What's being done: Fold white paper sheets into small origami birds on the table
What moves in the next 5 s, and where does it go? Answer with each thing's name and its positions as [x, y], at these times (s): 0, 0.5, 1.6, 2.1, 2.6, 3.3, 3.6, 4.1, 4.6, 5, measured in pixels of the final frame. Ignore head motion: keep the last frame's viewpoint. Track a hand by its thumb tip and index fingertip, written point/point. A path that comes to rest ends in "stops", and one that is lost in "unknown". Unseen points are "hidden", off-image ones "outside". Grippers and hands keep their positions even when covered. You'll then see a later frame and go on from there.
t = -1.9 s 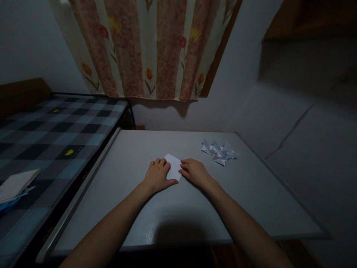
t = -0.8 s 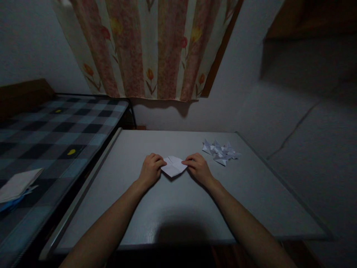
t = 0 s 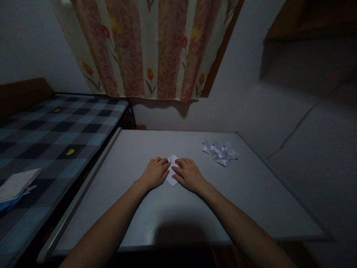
left hand: [169, 171]/[172, 166] [167, 172]/[174, 165] [170, 172]/[177, 163] [169, 171]/[175, 161] [172, 175]/[170, 160] [160, 167]/[163, 168] [163, 172]/[163, 172] [174, 181]/[168, 176] [176, 189]/[167, 176] [176, 189]/[167, 176]
right hand: [173, 176]/[172, 169] [174, 172]/[175, 162] [175, 172]/[173, 162] [171, 180]/[171, 163] [179, 172]/[181, 161] [188, 168]/[184, 169] [186, 172]/[183, 174] [175, 177]/[171, 177] [182, 174]/[182, 174] [182, 175]/[184, 165]

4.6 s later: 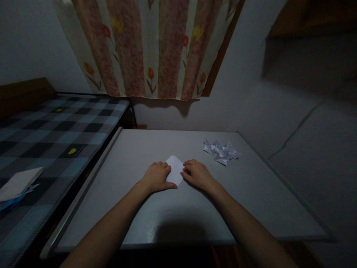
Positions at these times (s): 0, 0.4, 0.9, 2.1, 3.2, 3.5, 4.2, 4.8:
white folded origami paper: [175, 170] [176, 170] [176, 164] [175, 166] [175, 166] [176, 164] [175, 162] [174, 165]
left hand: [177, 188]/[168, 175] [177, 188]/[168, 175] [167, 165]/[166, 152] [167, 167]/[174, 160] [173, 173]/[173, 164] [174, 172]/[177, 160] [177, 173]/[182, 159] [175, 170]/[174, 153]
right hand: [183, 173]/[183, 173] [183, 174]/[185, 164] [187, 163]/[186, 164] [180, 168]/[176, 159] [180, 168]/[176, 167] [179, 165]/[177, 163] [174, 169]/[177, 157] [176, 168]/[175, 157]

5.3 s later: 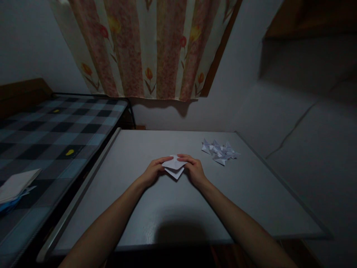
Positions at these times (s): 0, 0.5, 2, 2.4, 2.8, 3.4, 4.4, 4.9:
left hand: [165, 169]/[173, 158] [169, 168]/[170, 159] [170, 165]/[167, 165] [169, 163]/[166, 167] [171, 164]/[169, 156] [171, 165]/[171, 165] [172, 166]/[171, 166] [170, 164]/[171, 159]
right hand: [183, 164]/[178, 161] [176, 167]/[179, 165] [177, 165]/[180, 166] [179, 163]/[182, 167] [177, 164]/[179, 156] [181, 164]/[179, 165] [174, 169]/[175, 161] [175, 168]/[177, 168]

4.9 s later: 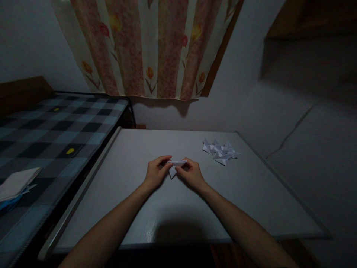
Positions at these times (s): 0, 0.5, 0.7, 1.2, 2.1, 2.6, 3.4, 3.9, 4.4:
left hand: [171, 164]/[172, 158] [171, 165]/[173, 157] [171, 165]/[172, 161] [177, 172]/[175, 167] [172, 165]/[173, 159] [173, 169]/[172, 163] [172, 167]/[167, 159] [170, 162]/[168, 164] [174, 172]/[175, 160]
right hand: [176, 167]/[178, 167] [177, 166]/[180, 162] [176, 166]/[179, 163] [175, 170]/[179, 163] [177, 165]/[177, 160] [181, 168]/[175, 166] [173, 171]/[176, 163] [173, 173]/[175, 170] [177, 168]/[179, 152]

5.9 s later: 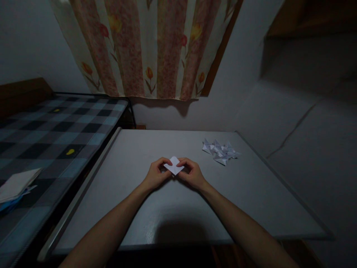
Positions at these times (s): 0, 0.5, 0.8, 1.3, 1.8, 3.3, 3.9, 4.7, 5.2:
left hand: [174, 171]/[172, 166] [174, 171]/[170, 169] [174, 168]/[167, 171] [174, 166]/[172, 159] [174, 168]/[172, 165] [176, 167]/[176, 163] [172, 166]/[172, 167] [171, 167]/[172, 169] [160, 156]/[160, 159]
right hand: [176, 173]/[177, 168] [176, 170]/[177, 171] [176, 167]/[180, 171] [176, 166]/[177, 159] [179, 167]/[178, 167] [176, 166]/[175, 166] [176, 168]/[174, 164] [178, 167]/[176, 169] [187, 160]/[187, 162]

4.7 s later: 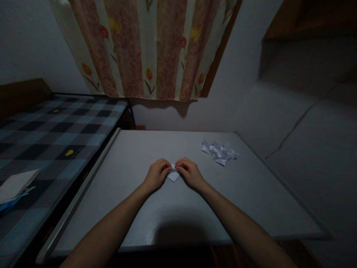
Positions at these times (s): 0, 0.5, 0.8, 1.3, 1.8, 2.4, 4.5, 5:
white folded origami paper: [173, 173] [172, 162] [173, 159] [176, 159] [203, 154] [205, 155] hidden hidden
left hand: [171, 168]/[171, 170] [159, 157]/[160, 159] [156, 154]/[156, 155] [161, 158]/[160, 159] [159, 156]/[159, 157] [141, 149]/[144, 150] [127, 211]/[121, 214] [130, 201]/[134, 194]
right hand: [177, 167]/[176, 170] [186, 161]/[186, 162] [189, 159]/[189, 161] [191, 158]/[190, 160] [215, 153]/[215, 154] [222, 146]/[223, 147] unknown

